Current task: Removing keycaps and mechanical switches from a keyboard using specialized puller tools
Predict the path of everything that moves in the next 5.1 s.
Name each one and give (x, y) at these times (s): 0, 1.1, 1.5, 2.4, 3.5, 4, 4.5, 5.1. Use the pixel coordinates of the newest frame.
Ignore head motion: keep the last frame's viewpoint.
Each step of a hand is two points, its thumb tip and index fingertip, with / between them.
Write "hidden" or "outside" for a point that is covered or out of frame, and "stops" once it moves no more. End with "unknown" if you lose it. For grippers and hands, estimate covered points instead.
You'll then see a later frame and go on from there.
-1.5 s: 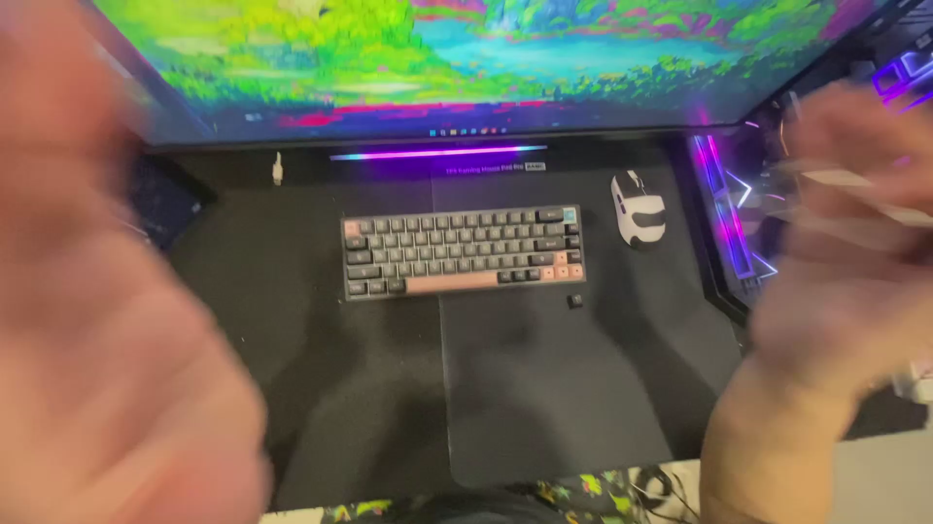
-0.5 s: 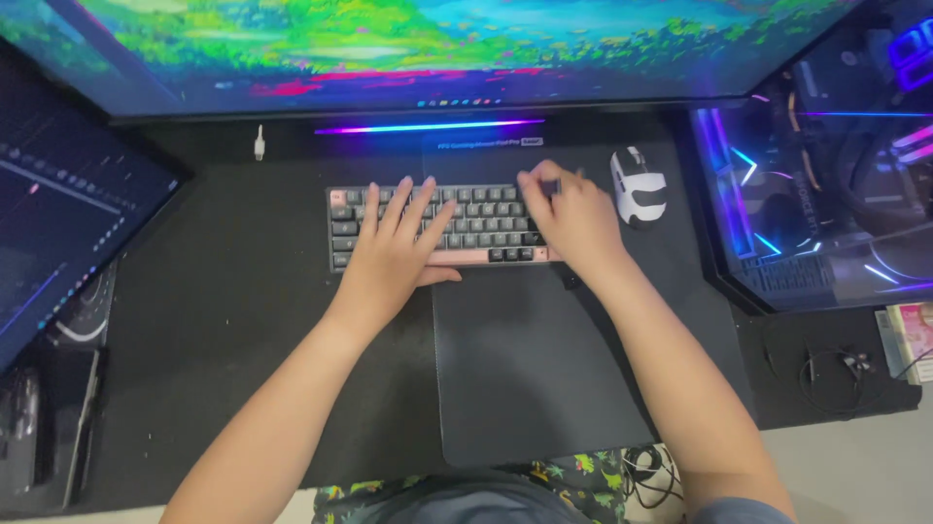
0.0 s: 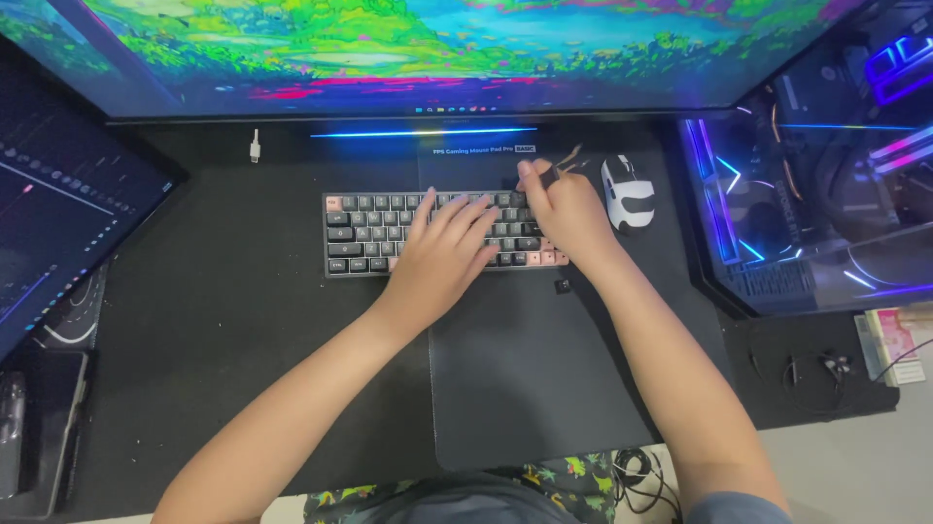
wire keycap and switch puller: (555, 170) (583, 233) (584, 239) hidden (598, 285) stops
green mechanical switch: hidden (510, 256) (506, 248) (495, 226) (516, 245) (534, 263) (556, 221) (514, 200)
gray keycap: hidden (521, 254) hidden hidden (531, 296) stops
left hand: (501, 249)/(498, 208) (523, 266)/(522, 239) (518, 264)/(525, 244) (499, 229)/(504, 213) (528, 255)/(513, 235) (540, 280)/(528, 223) (547, 311)/(533, 314) (544, 324)/(534, 321)
right hand: (525, 164)/(528, 193) (531, 234)/(525, 235) (519, 265)/(520, 246) (532, 302)/(530, 293) (591, 267)/(606, 250) (540, 272)/(539, 253) (555, 230)/(556, 212) (526, 206)/(528, 202)

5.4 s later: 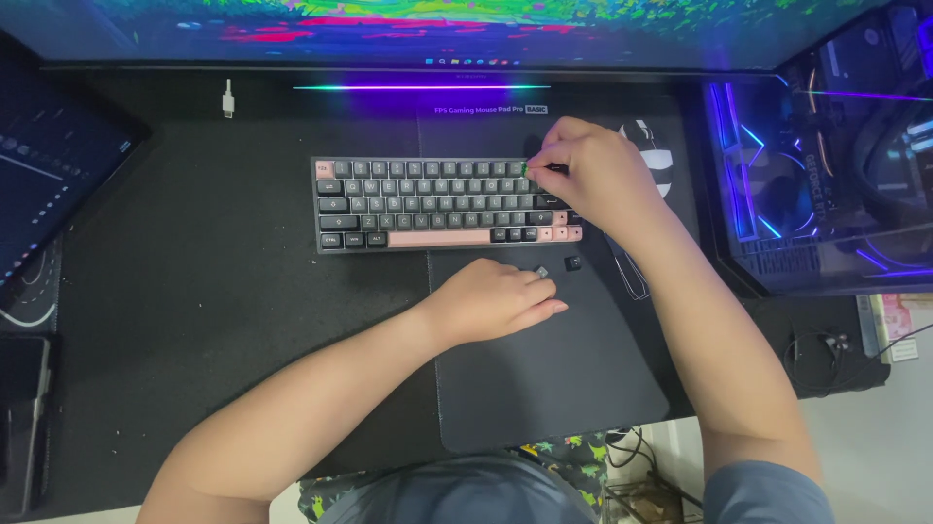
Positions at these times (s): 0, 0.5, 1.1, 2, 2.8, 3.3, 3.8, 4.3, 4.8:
wire keycap and switch puller: (628, 272) (628, 272) (628, 272) (619, 248) (634, 218) (624, 248) (639, 280) stops
black keycap: (573, 263) (573, 263) (573, 263) (573, 263) (573, 263) (573, 263) (575, 270) (582, 183) (577, 164)
gray keycap: (541, 272) (541, 272) (541, 272) (559, 265) hidden hidden hidden hidden (528, 170)
left hand: (558, 304)/(546, 297) (557, 304)/(548, 294) (555, 304)/(547, 296) (555, 277)/(550, 264) (569, 274)/(552, 273) (560, 284)/(558, 270) (537, 173)/(532, 166) (542, 184)/(531, 179) (509, 182)/(503, 128)
right hand: (540, 175)/(540, 176) (536, 175)/(540, 173) (540, 174)/(535, 172) (612, 260)/(637, 267) (629, 238)/(625, 230) (615, 252)/(628, 227) (586, 285)/(568, 270) (587, 193)/(586, 175) (573, 174)/(582, 162)

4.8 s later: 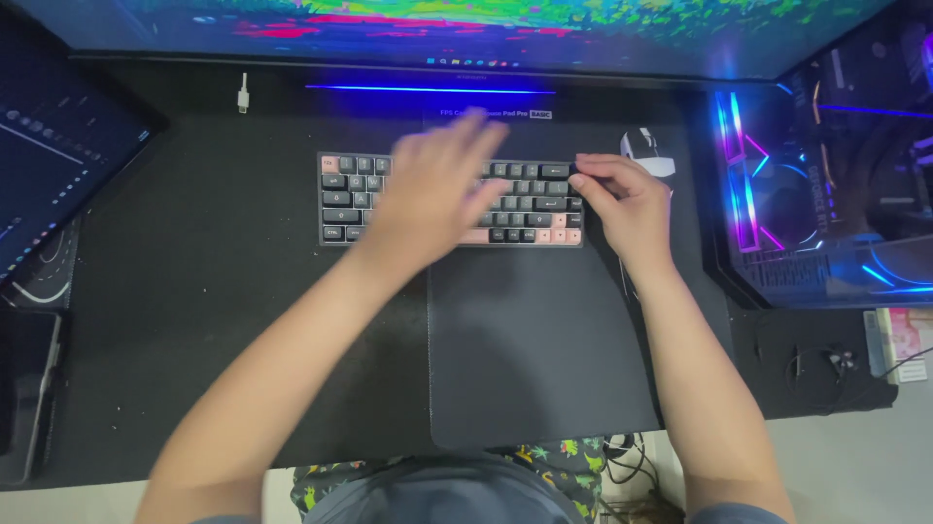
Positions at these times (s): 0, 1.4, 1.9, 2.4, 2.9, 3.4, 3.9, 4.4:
wire keycap and switch puller: (627, 279) hidden (337, 147) (302, 156) (318, 124) (365, 186) (429, 169) (402, 167)
pink Esc keycap: (329, 163) (329, 163) (329, 163) (332, 177) (335, 192) (338, 211) (355, 274) (363, 275)
left hand: (505, 182)/(499, 130) (300, 166)/(311, 155) (292, 168)/(305, 152) (294, 179)/(313, 157) (311, 186)/(319, 163) (338, 226)/(335, 210) (356, 275)/(342, 280) (363, 281)/(347, 285)
right hand: (571, 178)/(579, 166) (544, 202)/(549, 189) (322, 152)/(338, 163) (310, 170)/(325, 160) (313, 146)/(336, 122) (345, 185)/(349, 196) (401, 161)/(395, 169) (386, 146)/(379, 157)

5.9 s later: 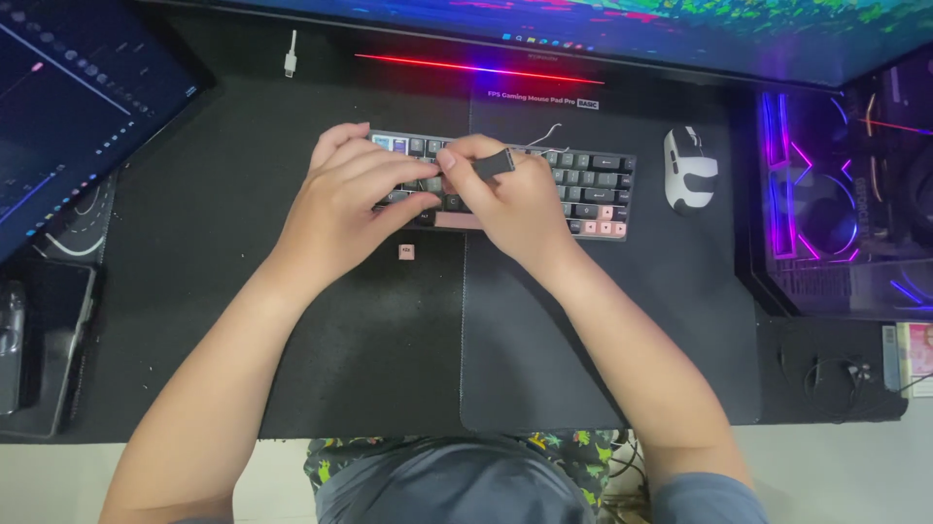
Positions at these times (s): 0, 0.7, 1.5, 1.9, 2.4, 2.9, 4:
wire keycap and switch puller: (494, 163) (522, 149) (498, 141) (455, 142) (425, 97) (494, 159) (524, 156)
gray keycap: (434, 178) (425, 251) stops
gray keycap: (417, 147) (417, 147) (417, 147) (422, 156) (430, 168) (438, 182) (445, 258)
left hand: (431, 197)/(436, 164) (424, 262)/(424, 246) (414, 261)/(408, 253) (417, 265)/(410, 256) (389, 176)/(385, 145) (439, 202)/(440, 166) (437, 269)/(427, 251)
right hand: (442, 153)/(438, 167) (476, 133)/(463, 142) (464, 116)/(451, 147) (425, 130)/(421, 148) (404, 108)/(419, 129) (447, 144)/(451, 184) (485, 140)/(466, 148)

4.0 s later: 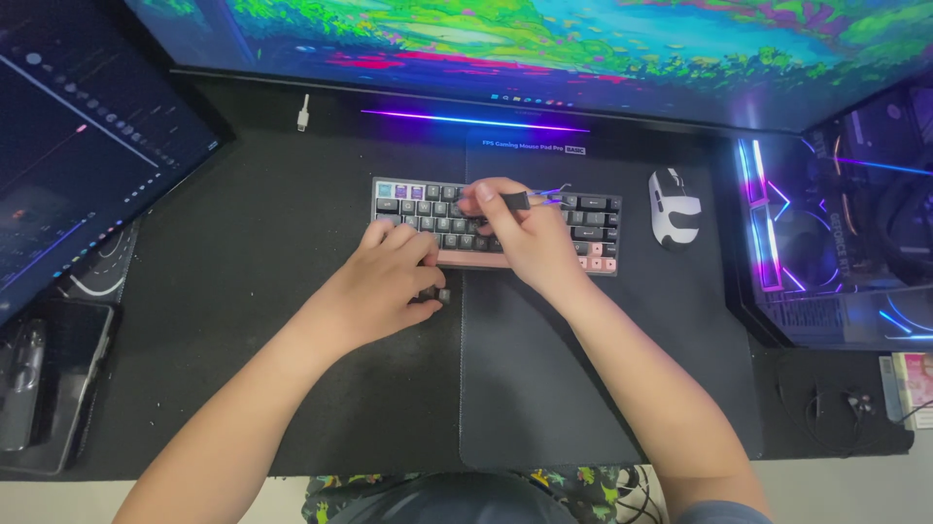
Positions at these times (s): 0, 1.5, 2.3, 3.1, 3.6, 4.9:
wire keycap and switch puller: (515, 199) (494, 205) (557, 234) (540, 251) (500, 326) (548, 225)
gray keycap: (433, 192) (445, 222) (469, 292) (455, 295) stops
left hand: (436, 305)/(426, 288) (444, 239)/(446, 208) (463, 298)/(463, 282) (458, 306)/(451, 286) (409, 312)/(405, 288) (431, 280)/(418, 261)
right hand: (479, 186)/(462, 193) (454, 197)/(462, 226) (520, 209)/(499, 218) (498, 223)/(481, 228) (469, 303)/(471, 284) (509, 191)/(488, 204)

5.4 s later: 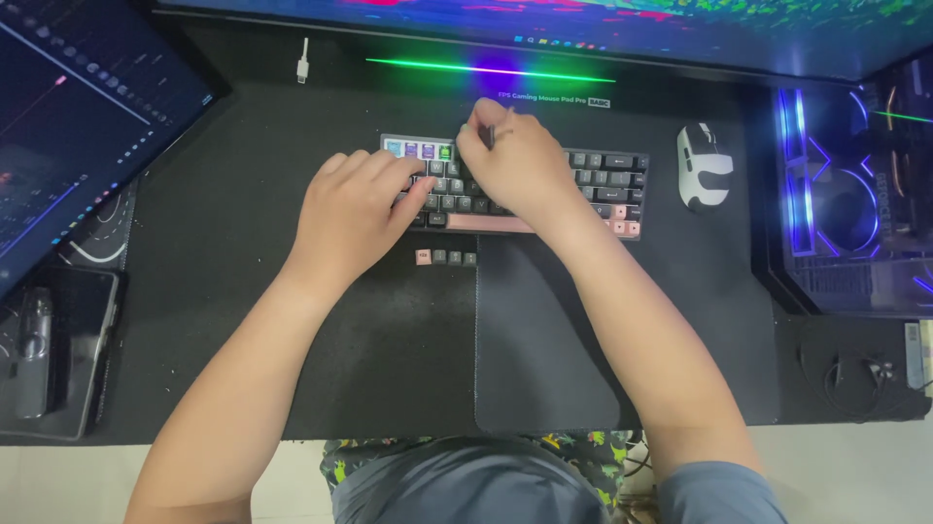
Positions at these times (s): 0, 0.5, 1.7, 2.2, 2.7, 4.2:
wire keycap and switch puller: (494, 134) (505, 115) (631, 243) (602, 246) (561, 159) (585, 266)
gray keycap: (463, 150) (461, 150) (492, 263) stops
gray keycap: (483, 152) (483, 152) (483, 152) (483, 152) (483, 152) (517, 256)
left hand: (427, 185)/(421, 170) (434, 182)/(431, 157) (488, 267)/(487, 253) (483, 268)/(481, 250) (488, 240)/(474, 211) (512, 270)/(521, 239)
right hand: (469, 131)/(471, 147) (465, 96)/(466, 146) (597, 197)/(571, 191) (564, 209)/(558, 192) (526, 135)/(517, 150) (528, 240)/(517, 226)

